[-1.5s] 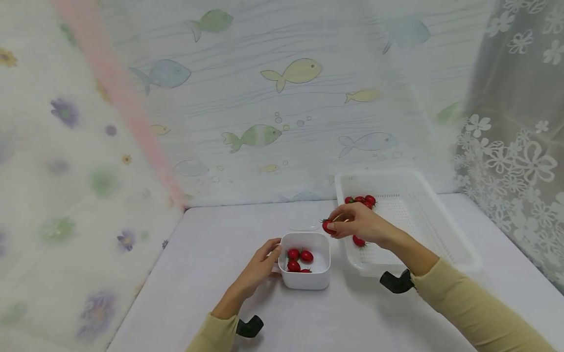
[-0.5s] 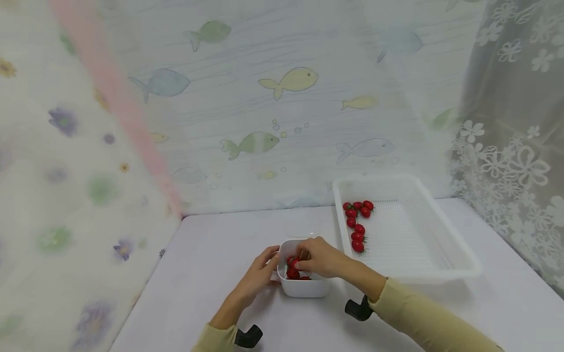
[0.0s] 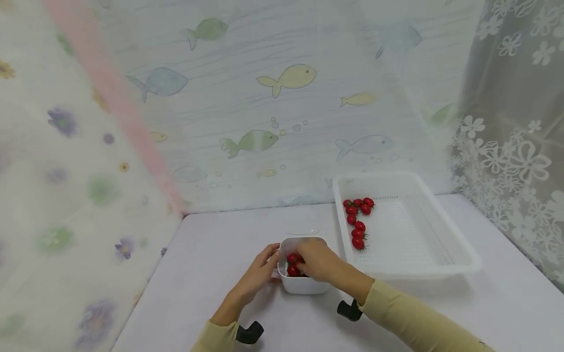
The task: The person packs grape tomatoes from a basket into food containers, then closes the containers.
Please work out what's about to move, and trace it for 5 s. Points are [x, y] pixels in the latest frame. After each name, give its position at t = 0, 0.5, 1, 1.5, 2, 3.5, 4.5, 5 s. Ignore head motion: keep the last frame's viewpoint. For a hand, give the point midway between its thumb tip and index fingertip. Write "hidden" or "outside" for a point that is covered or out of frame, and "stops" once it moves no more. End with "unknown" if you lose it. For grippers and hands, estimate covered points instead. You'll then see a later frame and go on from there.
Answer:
red grape tomato: [357, 234] [357, 234] [357, 234] [357, 234] [357, 234] [356, 232] [367, 218] [365, 213]
right hand: [294, 262] [292, 261] [324, 242] [357, 212] [359, 202] [354, 226] [361, 214] [361, 211]

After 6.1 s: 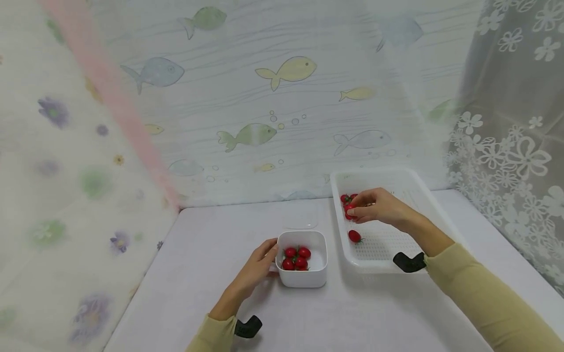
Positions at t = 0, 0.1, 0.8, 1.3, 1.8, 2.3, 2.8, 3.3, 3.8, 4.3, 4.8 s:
red grape tomato: [351, 212] [347, 212] [335, 222] [320, 235] [309, 245] [300, 250] [294, 252] [297, 257] [304, 261] [311, 265] [311, 265]
right hand: [348, 212] [345, 213] [332, 224] [318, 237] [307, 246] [296, 251] [288, 253] [290, 255] [290, 254] [301, 250] [317, 238]

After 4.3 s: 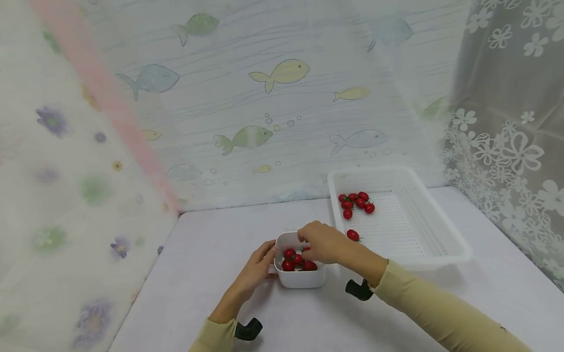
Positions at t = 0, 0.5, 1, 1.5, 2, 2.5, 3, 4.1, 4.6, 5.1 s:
red grape tomato: [369, 208] [369, 208] [369, 208] [369, 208] [369, 208] [369, 208] [368, 208] [366, 210] [362, 205] [359, 202]
right hand: [299, 250] [314, 238] [334, 220] [359, 199] [373, 197] [377, 203] [370, 206] [359, 208] [356, 203] [355, 198]

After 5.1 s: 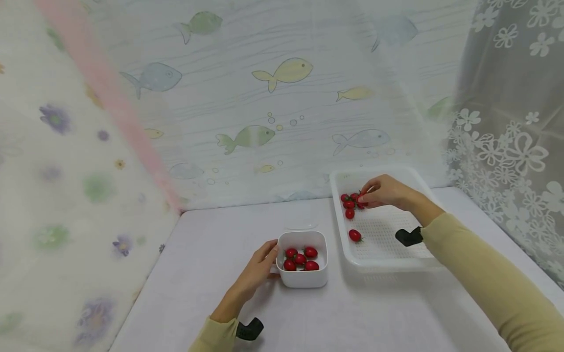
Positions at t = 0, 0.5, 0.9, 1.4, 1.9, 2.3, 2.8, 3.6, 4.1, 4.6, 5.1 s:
red grape tomato: [362, 202] [361, 203] [352, 211] [331, 230] [311, 246] [301, 253] [295, 258] [299, 258] [300, 263] [302, 267] [302, 267]
right hand: [357, 198] [356, 200] [348, 209] [327, 229] [307, 246] [296, 254] [291, 259] [293, 264] [292, 260] [301, 248] [331, 223]

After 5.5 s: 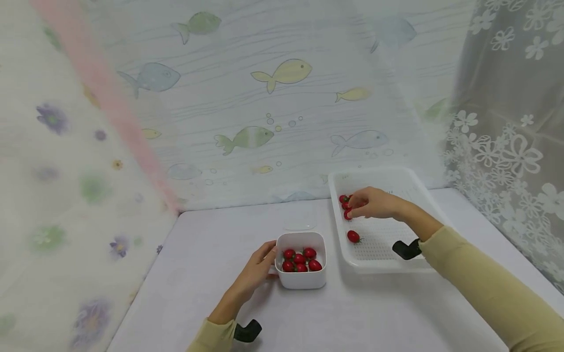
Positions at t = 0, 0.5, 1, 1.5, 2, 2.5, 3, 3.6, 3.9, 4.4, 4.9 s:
red grape tomato: [353, 237] [353, 237] [353, 237] [353, 237] [352, 233] [355, 215] [356, 204] [339, 211] [326, 226] [304, 254] [294, 257]
right hand: [346, 213] [353, 218] [351, 232] [350, 239] [348, 233] [349, 213] [349, 202] [335, 213] [323, 229] [298, 257] [287, 259]

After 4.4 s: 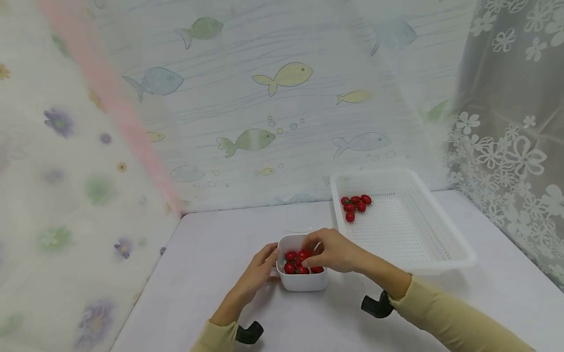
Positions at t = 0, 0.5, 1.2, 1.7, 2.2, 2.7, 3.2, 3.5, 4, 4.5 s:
red grape tomato: [305, 256] [296, 259] [291, 260] [291, 259] [294, 259] [297, 262] stops
right hand: [299, 259] [288, 261] [286, 263] [285, 262] [289, 257] [308, 252] [340, 233] [355, 217] [370, 202] [371, 197]

